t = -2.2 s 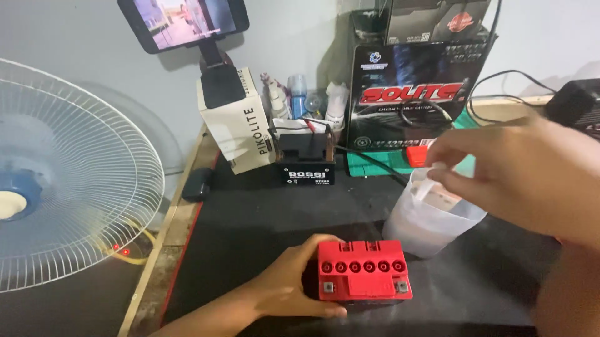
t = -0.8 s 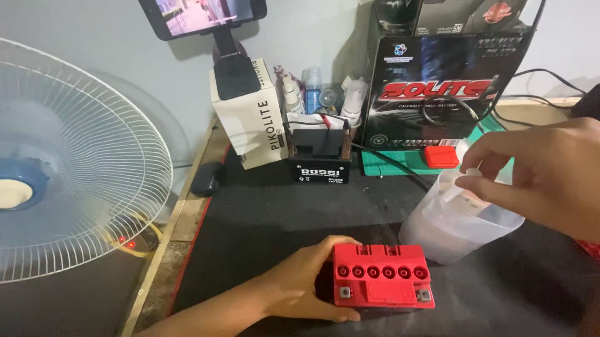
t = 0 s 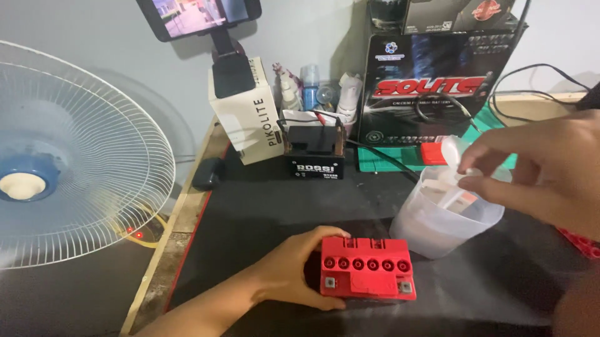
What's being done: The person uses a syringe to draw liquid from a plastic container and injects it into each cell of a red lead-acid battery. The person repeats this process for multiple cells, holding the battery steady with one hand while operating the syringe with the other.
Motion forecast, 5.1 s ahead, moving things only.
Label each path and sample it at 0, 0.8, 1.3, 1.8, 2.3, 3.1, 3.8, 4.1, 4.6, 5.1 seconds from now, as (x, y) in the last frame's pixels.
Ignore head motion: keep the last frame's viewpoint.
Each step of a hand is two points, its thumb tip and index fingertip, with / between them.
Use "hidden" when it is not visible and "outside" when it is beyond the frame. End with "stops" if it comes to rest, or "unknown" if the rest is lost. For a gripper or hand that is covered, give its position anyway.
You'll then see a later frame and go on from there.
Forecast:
clear plastic syringe with white plunger: (455, 194) (450, 197) (432, 184) (436, 184) (449, 195) (449, 198) (451, 182) (452, 182) (459, 173) (464, 169)
left hand: (338, 308)/(347, 236) (352, 320)/(362, 219) (452, 283)/(449, 188) (451, 282)/(453, 186) (455, 269)/(449, 194) (458, 268)/(442, 201) (456, 260)/(451, 200) (454, 258)/(454, 193) (460, 260)/(463, 182) (462, 262)/(464, 179)
right hand: (466, 180)/(466, 181) (458, 182)/(457, 183) (441, 175)/(454, 181) (443, 174)/(469, 187) (464, 181)/(457, 183) (458, 185)/(462, 160) (470, 167)/(456, 113) (464, 164)/(455, 105) (466, 157)/(465, 92) (468, 149)/(470, 87)

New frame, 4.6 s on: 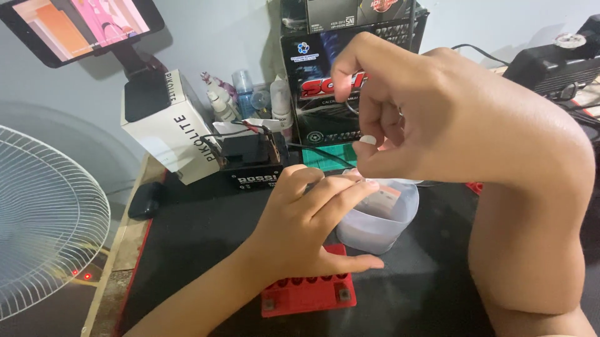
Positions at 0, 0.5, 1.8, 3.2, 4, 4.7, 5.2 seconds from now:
clear plastic syringe with white plunger: (367, 178) (368, 174) (368, 176) (364, 178) (359, 167) (351, 164) (367, 167)
left hand: (386, 263)/(374, 185) (387, 265)/(374, 183) (385, 262)/(371, 184) (383, 259)/(368, 186) (377, 270)/(363, 199) (374, 289)/(359, 179) (385, 281)/(368, 195)
right hand: (368, 161)/(352, 97) (367, 155)/(352, 92) (366, 160)/(352, 91) (361, 157)/(350, 101) (353, 166)/(361, 164) (327, 177)/(395, 170) (315, 178)/(391, 202)

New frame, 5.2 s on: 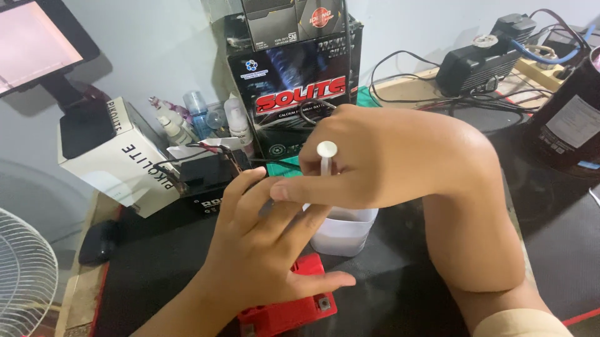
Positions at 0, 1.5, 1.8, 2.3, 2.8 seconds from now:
clear plastic syringe with white plunger: (325, 173) (331, 194) (331, 169) (385, 146) hidden
left hand: (359, 280)/(330, 200) outside/(244, 251) outside/(258, 260) outside/(266, 268) outside/(264, 273)
right hand: (276, 191)/(351, 204) (324, 180)/(326, 203) (311, 113)/(325, 182) (411, 57)/(374, 151) unknown

